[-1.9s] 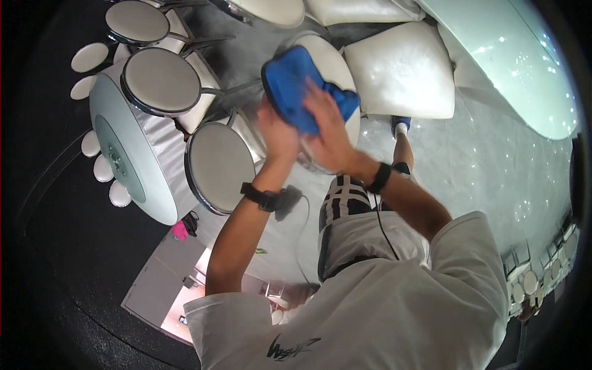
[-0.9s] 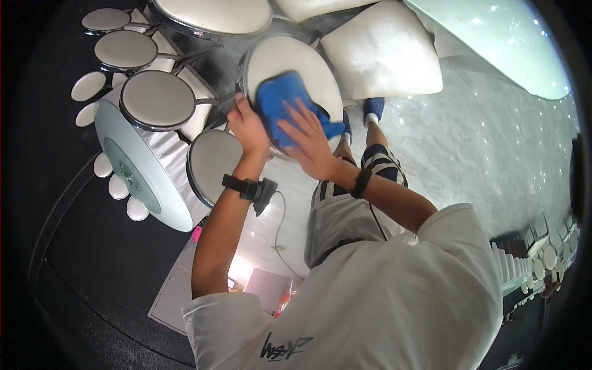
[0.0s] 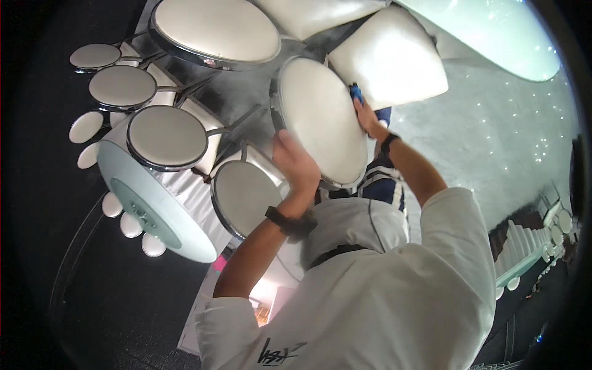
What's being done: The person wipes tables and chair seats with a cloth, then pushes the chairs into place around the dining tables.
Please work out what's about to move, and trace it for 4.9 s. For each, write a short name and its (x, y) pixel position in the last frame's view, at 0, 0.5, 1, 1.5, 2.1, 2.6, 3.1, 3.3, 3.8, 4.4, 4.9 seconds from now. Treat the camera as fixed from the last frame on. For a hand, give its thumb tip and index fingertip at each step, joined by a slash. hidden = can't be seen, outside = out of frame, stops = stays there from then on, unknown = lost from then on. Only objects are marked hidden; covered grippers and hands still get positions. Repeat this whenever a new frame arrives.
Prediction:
blue cleaning cloth: (355, 92) (371, 137) (338, 137) (329, 128) (253, 65) (231, 51) (226, 46) (274, 68) (193, 3) (243, 2) (287, 35)
left hand: (282, 131)/(294, 136) (299, 125)/(306, 130) (299, 114)/(305, 118) (291, 106)/(299, 110) (165, 38)/(157, 36) (192, 5)/(178, 1) (173, 13)/(178, 10) (182, 13)/(182, 9) outside outside (194, 6)/outside
right hand: (353, 97)/(358, 93) (365, 145)/(373, 140) (334, 168)/(341, 139) (335, 144)/(332, 124) (257, 74)/(265, 59) (230, 66)/(233, 49) (233, 69)/(228, 44) (269, 83)/(274, 63) (179, 24)/(188, 12) (240, 1)/(253, 2) (275, 34)/(292, 40)

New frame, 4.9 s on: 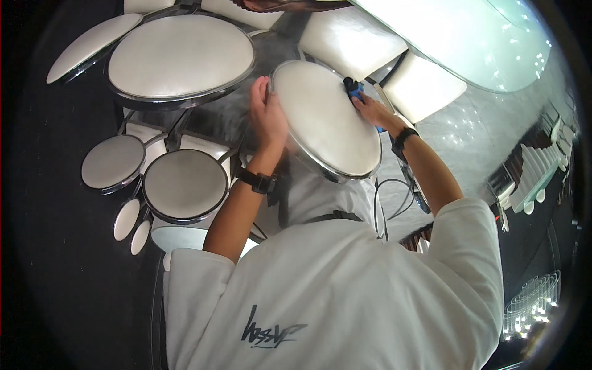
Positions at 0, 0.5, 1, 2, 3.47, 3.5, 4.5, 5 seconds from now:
blue cleaning cloth: (356, 92) (302, 80) (345, 78) (355, 137) (368, 33) (362, 35) (339, 69) (350, 58)
left hand: (272, 94)/(264, 78) (269, 91)/(262, 75) (262, 89)/(255, 73) (258, 81)/(254, 66) (273, 99)/(276, 84) (272, 101)/(274, 85) (266, 106)/(270, 89) (266, 106)/(269, 89)
right hand: (351, 97)/(356, 91) (306, 105)/(297, 84) (338, 82)/(341, 78) (341, 157)/(349, 134) (375, 50)/(366, 37) (371, 52)/(360, 40) (350, 83)/(343, 82) (365, 69)/(358, 67)

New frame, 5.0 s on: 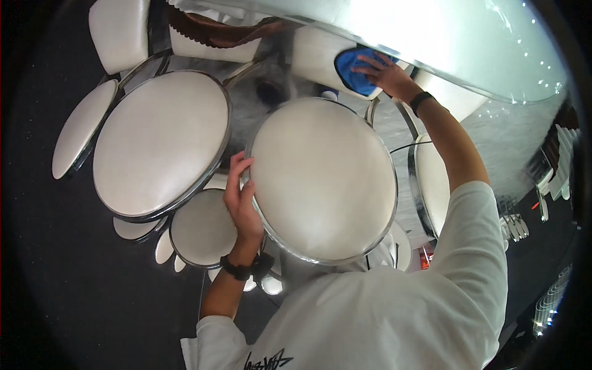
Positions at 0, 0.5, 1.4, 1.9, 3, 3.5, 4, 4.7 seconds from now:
blue cleaning cloth: (359, 70) (326, 82) (237, 187) (258, 203) (138, 172) (163, 99) (253, 106) (146, 159)
left hand: (253, 180)/(255, 157) (268, 172)/(272, 155) (147, 165)/(138, 150) (151, 175)/(145, 158) (120, 160)/(125, 141) (131, 146)/(138, 128) (130, 149)/(136, 134) (131, 147)/(136, 132)
right hand: (378, 81)/(370, 80) (330, 78)/(319, 74) (251, 200)/(250, 185) (270, 214)/(270, 195) (157, 204)/(144, 183) (158, 115)/(166, 102) (248, 124)/(263, 109) (156, 182)/(152, 167)

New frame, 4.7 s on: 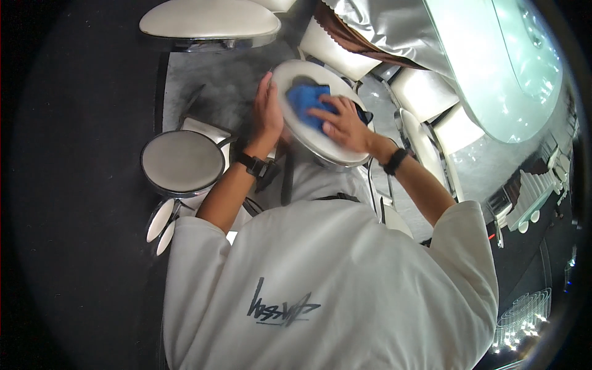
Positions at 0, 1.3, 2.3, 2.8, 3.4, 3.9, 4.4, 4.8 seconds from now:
blue cleaning cloth: (313, 103) (321, 36) (408, 10) (323, 35) (348, 2) (423, 33) (346, 71) (351, 90)
left hand: (272, 83)/(270, 73) (273, 90)/(273, 78) (271, 97)/(267, 93) (273, 95)/(269, 89) (271, 93)/(269, 88) (275, 96)/(278, 84) (276, 100)/(275, 82) (275, 95)/(273, 78)
right hand: (324, 127)/(308, 112) (331, 54)/(319, 44) outside (319, 56)/(305, 47) (360, 12)/outside (409, 50)/(414, 37) (345, 86)/(345, 79) (359, 90)/(355, 86)

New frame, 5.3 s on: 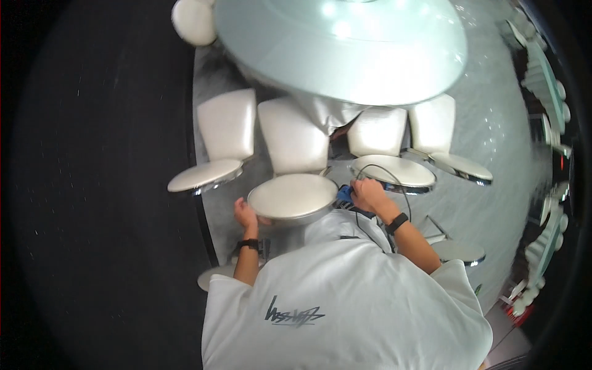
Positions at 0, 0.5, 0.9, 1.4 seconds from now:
blue cleaning cloth: (345, 194) (408, 217) (402, 205) (404, 207)
white oval-backed chair: (292, 197) (289, 195) (285, 192) (284, 178)
left hand: (243, 202)/(241, 198) (255, 202)/(254, 206) (247, 196)/(249, 201) (250, 181)/(250, 189)
right hand: (355, 194)/(357, 190) (411, 205)/(410, 204) (410, 180)/(405, 190) (415, 181)/(406, 191)

